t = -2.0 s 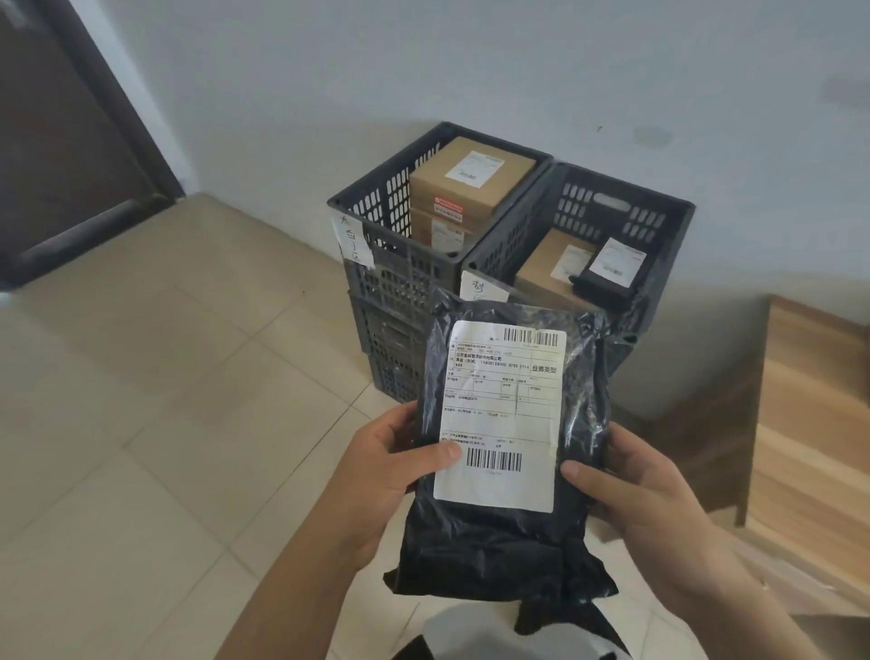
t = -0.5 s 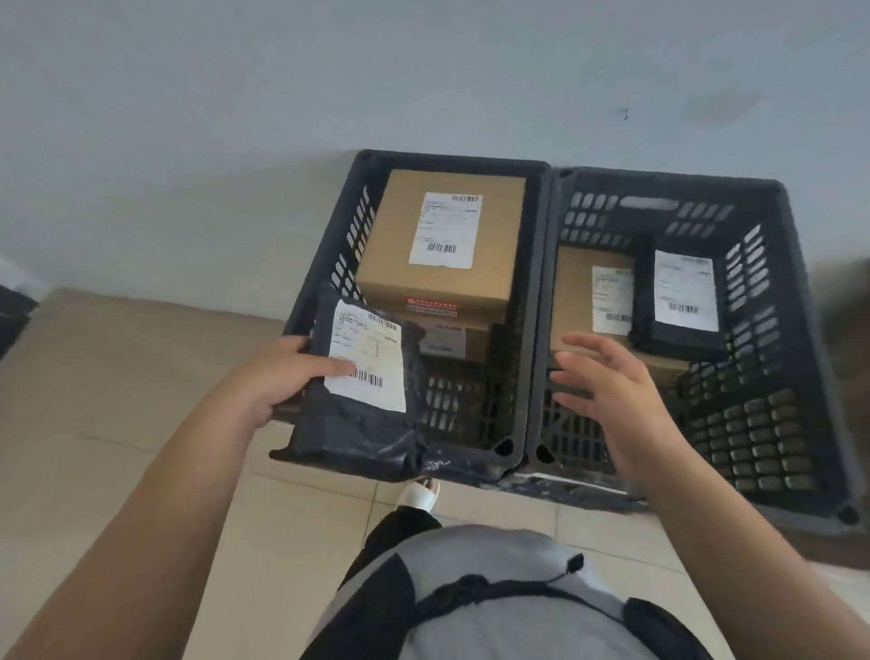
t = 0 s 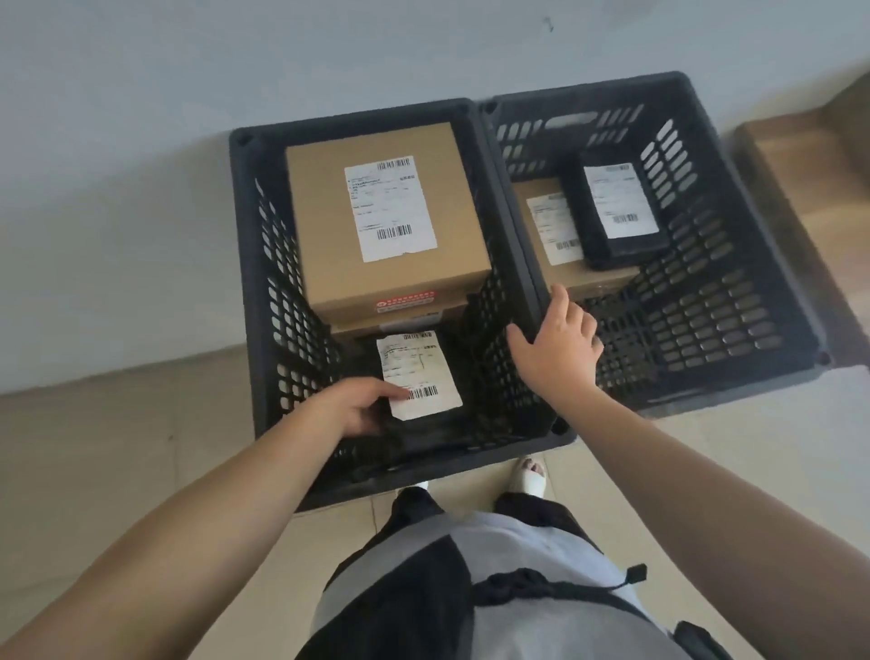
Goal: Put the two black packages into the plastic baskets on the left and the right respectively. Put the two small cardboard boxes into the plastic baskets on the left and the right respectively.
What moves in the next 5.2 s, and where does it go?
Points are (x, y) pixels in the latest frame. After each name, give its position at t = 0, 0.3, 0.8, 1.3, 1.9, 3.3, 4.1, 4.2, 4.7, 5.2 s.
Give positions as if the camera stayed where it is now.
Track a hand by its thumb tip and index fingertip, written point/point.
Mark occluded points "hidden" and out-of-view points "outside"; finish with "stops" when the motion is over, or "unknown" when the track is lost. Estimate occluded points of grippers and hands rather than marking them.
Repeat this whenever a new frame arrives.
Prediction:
black plastic mailer with creased white label: (420, 386) (443, 382) (448, 385) (448, 380) (450, 379) (668, 457) hidden hidden hidden hidden
left hand: (406, 402)/(410, 394) (434, 405)/(429, 389) (442, 404)/(423, 389) (475, 404)/(477, 349) (479, 407)/(475, 351) outside outside outside outside outside
right hand: (509, 320)/(558, 284) (522, 312)/(563, 293) (515, 305)/(557, 290) (513, 303)/(554, 290) (514, 302)/(553, 293) outside outside outside outside outside

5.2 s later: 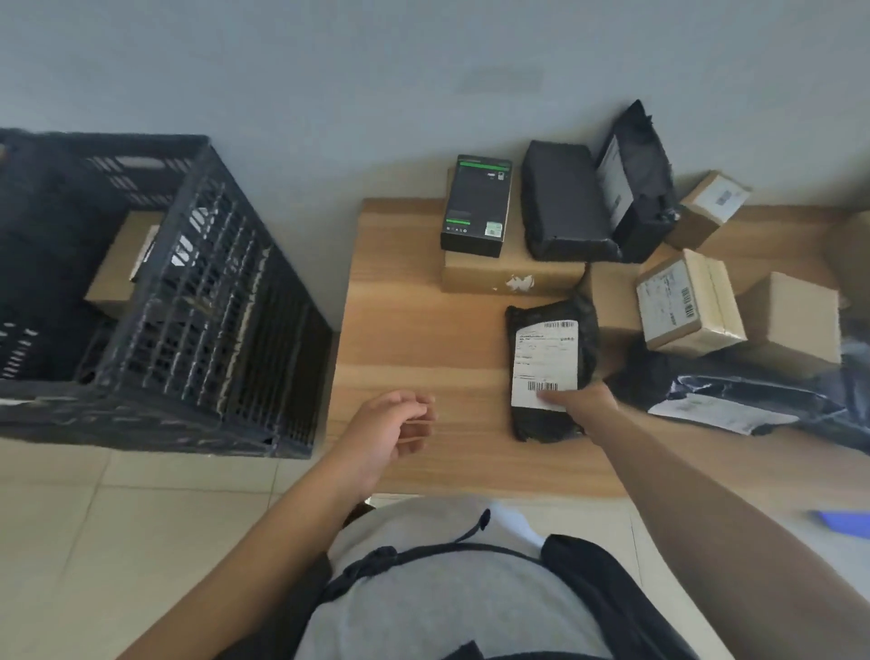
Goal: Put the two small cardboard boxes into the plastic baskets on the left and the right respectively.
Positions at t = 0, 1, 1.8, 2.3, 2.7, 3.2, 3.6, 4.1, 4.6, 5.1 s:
black plastic mailer with white label: (549, 367) (491, 345) (532, 386) (512, 425) (460, 461) outside outside outside outside outside
left hand: (418, 408)/(435, 404) (481, 441)/(467, 384) (481, 483)/(487, 431) (430, 499)/(474, 472) (331, 539)/(384, 511) outside outside outside outside outside
right hand: (537, 394)/(562, 394) (571, 435)/(550, 391) (611, 468)/(587, 414) (586, 525)/(556, 461) (507, 592)/(487, 508) outside outside outside outside outside

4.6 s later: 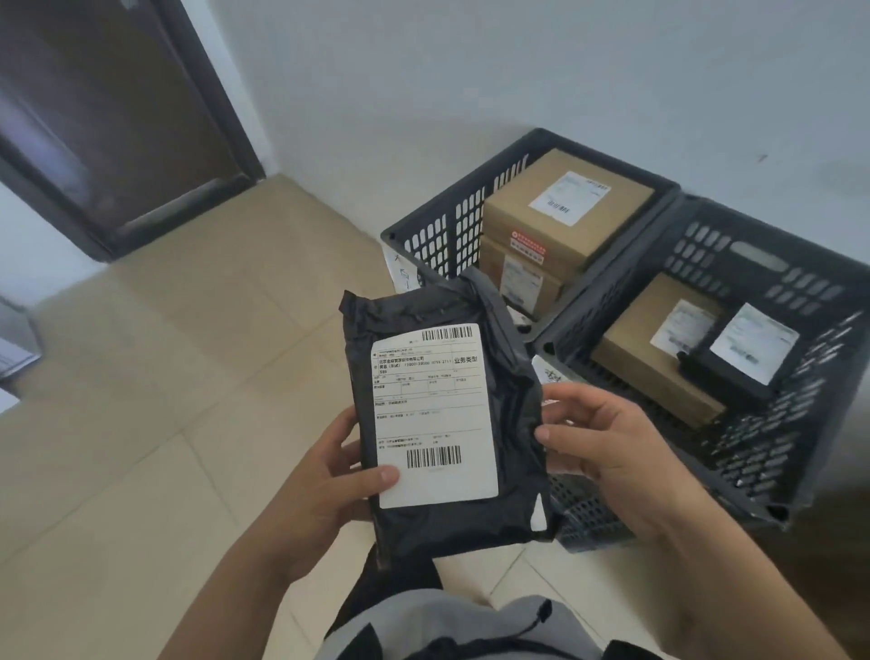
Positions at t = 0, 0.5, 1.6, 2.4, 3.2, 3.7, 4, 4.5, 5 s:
black plastic mailer with white label: (444, 419) (410, 223) (464, 288) (460, 305) (468, 297) (463, 300) (463, 305) (462, 292) (462, 300)
left hand: (399, 478)/(390, 408) (385, 224)/(391, 197) (453, 278)/(466, 287) (453, 309)/(462, 303) (468, 339)/(502, 305) (475, 332)/(498, 305) (480, 322)/(501, 313) (468, 333)/(463, 331) (484, 310)/(474, 310)
right hand: (540, 430)/(529, 401) (517, 231)/(514, 228) (543, 286)/(599, 272) stops

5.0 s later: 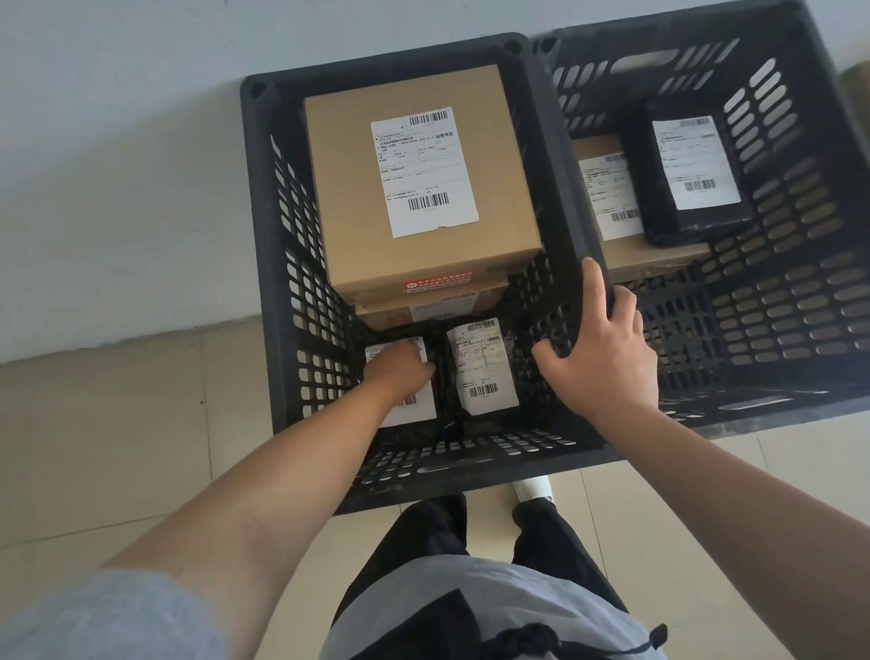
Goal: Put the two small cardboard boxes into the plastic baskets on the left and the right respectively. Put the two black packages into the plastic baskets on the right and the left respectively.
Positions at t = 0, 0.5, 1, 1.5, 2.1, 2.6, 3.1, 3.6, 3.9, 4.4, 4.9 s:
left hand: (430, 365)/(416, 372) (434, 368)/(416, 364) (449, 406)/(453, 354) (481, 364)/(460, 321) outside outside outside outside outside outside outside
right hand: (532, 336)/(588, 259) (535, 336)/(588, 260) (539, 341)/(591, 262) (537, 332)/(593, 259) outside outside outside outside outside outside outside

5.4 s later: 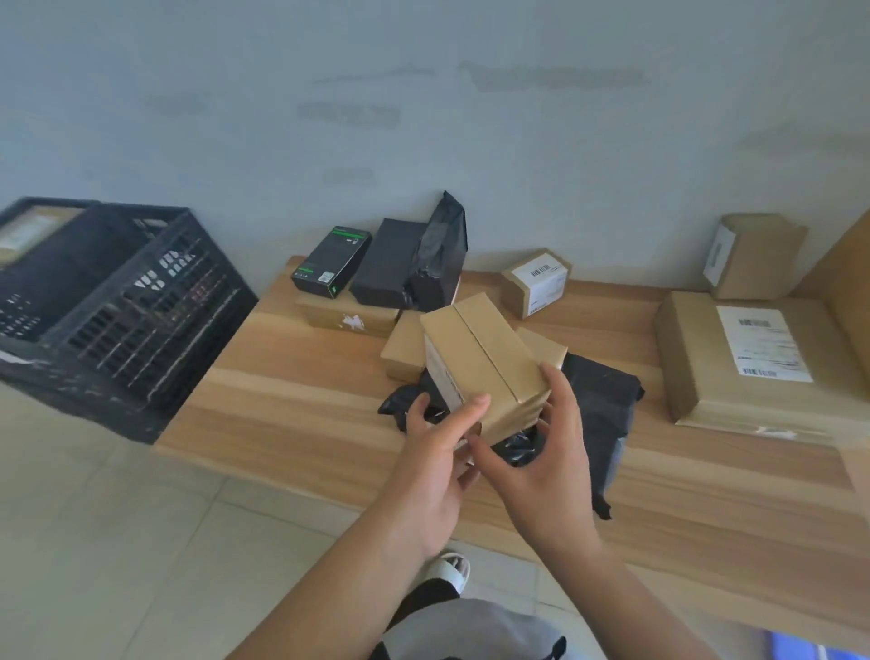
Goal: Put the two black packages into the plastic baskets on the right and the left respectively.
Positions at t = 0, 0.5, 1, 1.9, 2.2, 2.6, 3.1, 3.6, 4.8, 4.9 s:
small cardboard box with white label: (484, 367) (557, 455) (586, 527) outside outside outside outside outside outside outside
left hand: (494, 402)/(442, 375) (463, 506)/(436, 394) (504, 605)/(488, 452) outside outside outside outside outside outside outside
right hand: (466, 437)/(536, 363) (652, 485)/(594, 415) (697, 554)/(622, 464) outside outside outside outside outside outside outside

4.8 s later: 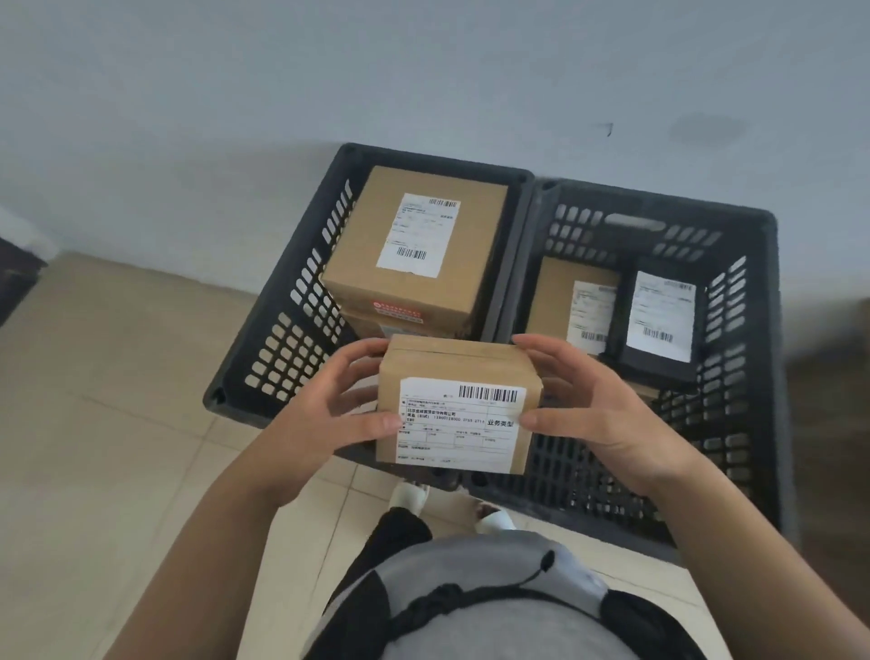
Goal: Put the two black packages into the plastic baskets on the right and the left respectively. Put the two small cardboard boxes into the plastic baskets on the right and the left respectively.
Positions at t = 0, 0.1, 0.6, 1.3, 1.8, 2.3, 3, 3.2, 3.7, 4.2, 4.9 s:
small cardboard box with white label: (458, 406) (454, 384) (431, 357) (351, 347) (558, 349) (604, 351) (586, 265) (588, 265) (594, 270) stops
left hand: (400, 425)/(392, 345) (395, 399)/(396, 318) (379, 361)/(409, 283) (297, 371)/(340, 295) (503, 355)/(537, 261) (509, 363)/(501, 295) (503, 359)/(505, 299) (504, 357)/(506, 299) (505, 360)/(504, 300) (577, 483)/(600, 468) outside
right hand: (523, 424)/(509, 348) (520, 405)/(518, 332) (470, 404)/(493, 332) (473, 375)/(510, 339) (545, 403)/(609, 334) (603, 383)/(645, 339) (607, 287)/(617, 251) (615, 289)/(615, 256) (628, 320)/(651, 297) (747, 593)/(744, 574) outside

